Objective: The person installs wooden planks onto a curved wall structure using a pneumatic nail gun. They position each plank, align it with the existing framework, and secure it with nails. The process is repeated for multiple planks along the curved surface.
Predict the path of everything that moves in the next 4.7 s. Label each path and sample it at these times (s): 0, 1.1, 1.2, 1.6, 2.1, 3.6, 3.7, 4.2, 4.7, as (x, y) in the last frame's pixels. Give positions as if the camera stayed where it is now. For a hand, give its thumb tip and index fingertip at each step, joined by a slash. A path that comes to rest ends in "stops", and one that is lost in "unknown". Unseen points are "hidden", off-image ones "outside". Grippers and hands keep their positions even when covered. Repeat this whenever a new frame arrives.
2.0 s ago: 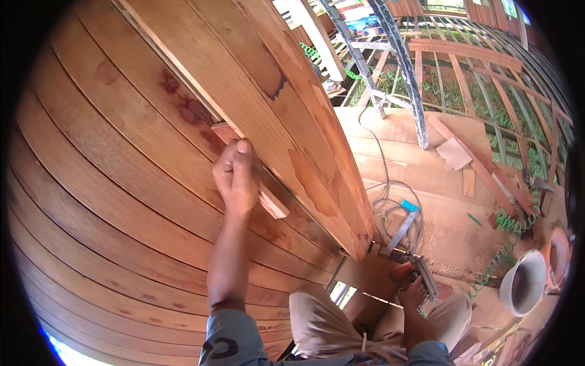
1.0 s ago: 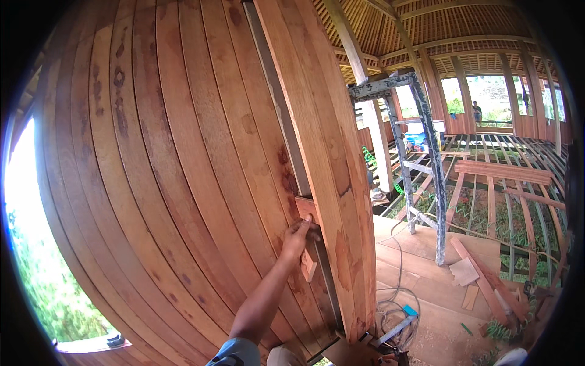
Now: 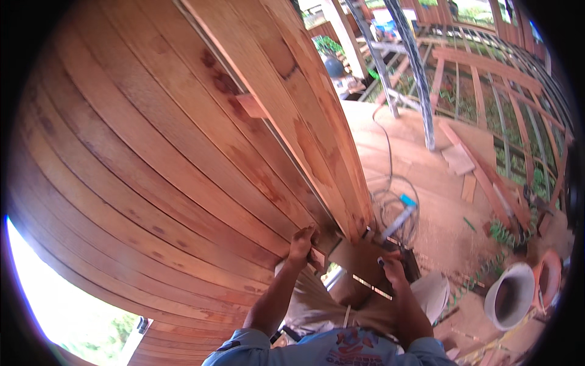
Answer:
small flat wooden block: (316, 259) (355, 272) (368, 278) (375, 277) (374, 273) (377, 275) (375, 277) (367, 283) (360, 291)
black thread spool with white ends: (381, 262) (373, 271) (381, 267) (386, 265) (386, 261) (382, 263) (380, 265) (373, 266) (367, 275)
left hand: (310, 223)/(316, 231) (308, 203)/(296, 194) (301, 176)/(284, 164) (317, 149)/(313, 138) (313, 151)/(311, 140) (321, 157)/(318, 150) (320, 157)/(316, 150) stops
right hand: (382, 263)/(381, 262) (371, 272)/(369, 271) (379, 268)/(379, 273) (386, 265)/(387, 273) (386, 261)/(386, 269) (384, 266)/(384, 269) (382, 268)/(383, 270) (375, 270)/(378, 271) (368, 278)/(372, 280)

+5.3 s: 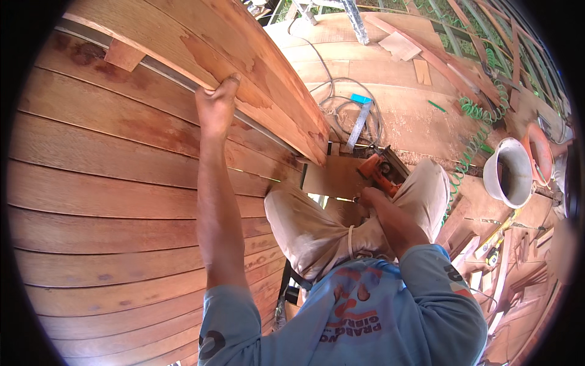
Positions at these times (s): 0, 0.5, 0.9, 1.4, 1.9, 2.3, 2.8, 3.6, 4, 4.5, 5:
small flat wooden block: (353, 213) (352, 212) (354, 209) (346, 180) (352, 210) (352, 213) (350, 209) (347, 215) (343, 217) (352, 217) (365, 229)
black thread spool with white ends: (356, 199) (352, 196) (348, 189) (356, 157) (346, 191) hidden hidden hidden (333, 201) (342, 199) (344, 212)
left hand: (238, 75)/(234, 71) (240, 74)/(236, 67) (240, 74)/(235, 68) (238, 74)/(232, 68) (237, 74)/(230, 68) (236, 75)/(233, 72) (240, 75)/(238, 74) (238, 81)/(236, 78) (233, 83)/(230, 79) (229, 88)/(226, 88) (233, 82)/(229, 82)
right hand: (359, 201)/(364, 199) (355, 197)/(361, 198) (350, 190)/(357, 191) (358, 162)/(352, 169) (348, 191)/(353, 192) (356, 209)/(360, 202) (347, 197)/(351, 194) (337, 205)/(341, 202) (335, 203)/(336, 201) (342, 199)/(343, 199) (347, 213)/(346, 211)

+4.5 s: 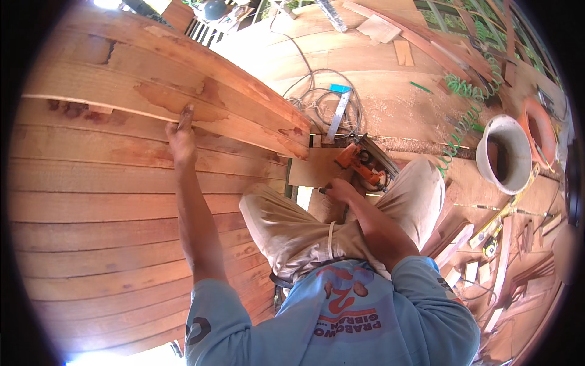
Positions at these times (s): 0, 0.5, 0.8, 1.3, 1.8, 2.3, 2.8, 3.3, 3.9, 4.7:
small flat wooden block: (335, 208) (348, 219) (360, 207) hidden hidden hidden hidden hidden hidden hidden
black thread spool with white ends: (324, 190) (326, 203) (345, 186) (356, 185) (367, 185) (363, 180) (368, 180) (372, 180) (366, 180) hidden
left hand: (190, 108)/(191, 106) (190, 104)/(190, 102) (192, 104)/(194, 102) (197, 100)/(200, 96) (203, 97)/(205, 93) (205, 98)/(206, 93) (204, 99)/(207, 93) (204, 98)/(208, 97) (179, 98)/(184, 91) (166, 89)/(170, 85)
right hand: (322, 191)/(325, 190) (328, 204)/(328, 201) (345, 190)/(348, 190) (366, 189)/(367, 189) (365, 186)/(371, 186) (364, 180)/(368, 180) (367, 183)/(372, 179) (368, 180)/(375, 181) (366, 182)/(371, 180) (358, 184)/(353, 167)

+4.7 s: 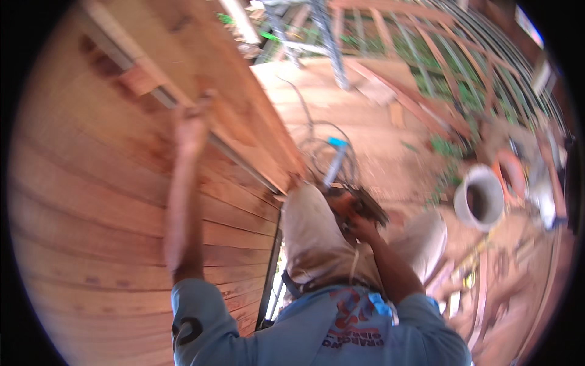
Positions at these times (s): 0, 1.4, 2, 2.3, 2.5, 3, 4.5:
black thread spool with white ends: hidden (343, 215) hidden hidden hidden (375, 139) hidden
left hand: (206, 97)/(207, 95) (204, 84)/(196, 82) (221, 87)/(221, 84) (222, 87)/(221, 83) (220, 87)/(219, 83) (227, 99)/(228, 98) unknown
right hand: (349, 231)/(346, 216) (345, 218)/(346, 221) (361, 207)/(360, 203) (354, 208)/(353, 206) (356, 201)/(356, 199) (369, 135)/(360, 129) unknown

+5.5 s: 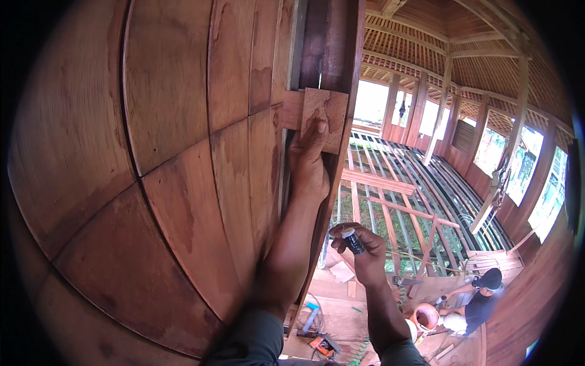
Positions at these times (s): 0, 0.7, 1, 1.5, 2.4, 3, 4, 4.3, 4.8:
small flat wooden block: (324, 119) (314, 104) hidden hidden hidden hidden (324, 120) (325, 114) (327, 112)
black thread spool with white ends: (353, 241) (337, 150) (283, 135) (290, 139) (289, 140) (290, 136) (328, 91) (409, 105) (414, 106)
left hand: (322, 125)/(317, 114) (324, 127)/(325, 118) (321, 128)/(321, 115) (324, 124)/(325, 113) (323, 128)/(322, 116) (323, 125)/(321, 113) (325, 119)/(322, 109) (326, 116)/(327, 118) (333, 112)/(328, 110)
right hand: (347, 239)/(338, 234) (342, 150)/(336, 122) (294, 122)/(303, 104) (307, 132)/(311, 108) (306, 131)/(303, 105) (305, 128)/(305, 102) (343, 91)/(344, 75) (406, 101)/(405, 96) (404, 103)/(400, 100)

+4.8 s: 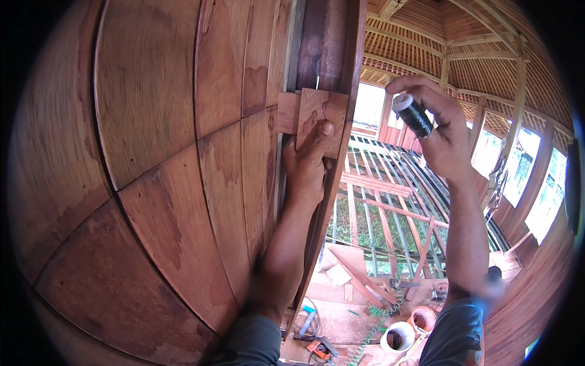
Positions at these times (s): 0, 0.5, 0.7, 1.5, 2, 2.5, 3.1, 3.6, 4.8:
small flat wooden block: (323, 120) (324, 118) (321, 127) (319, 129) (318, 129) (318, 130) (318, 129) (321, 116) (307, 125)
black thread spool with white ends: (413, 115) (339, 67) (306, 94) (295, 94) (298, 94) (296, 94) (296, 94) (406, 25) (465, 158)
left hand: (329, 121)/(324, 118) (329, 122)/(327, 118) (329, 123)/(327, 119) (325, 120)/(326, 116) (322, 120)/(321, 113) (327, 124)/(318, 114) (329, 124)/(320, 112) (330, 123)/(320, 118) (317, 131)/(314, 122)
right hand: (403, 113)/(398, 109) (348, 73)/(346, 63) (320, 90)/(324, 81) (308, 96)/(318, 92) (315, 97)/(319, 90) (313, 95)/(318, 90) (311, 96)/(315, 88) (407, 34)/(378, 21) (449, 147)/(435, 125)

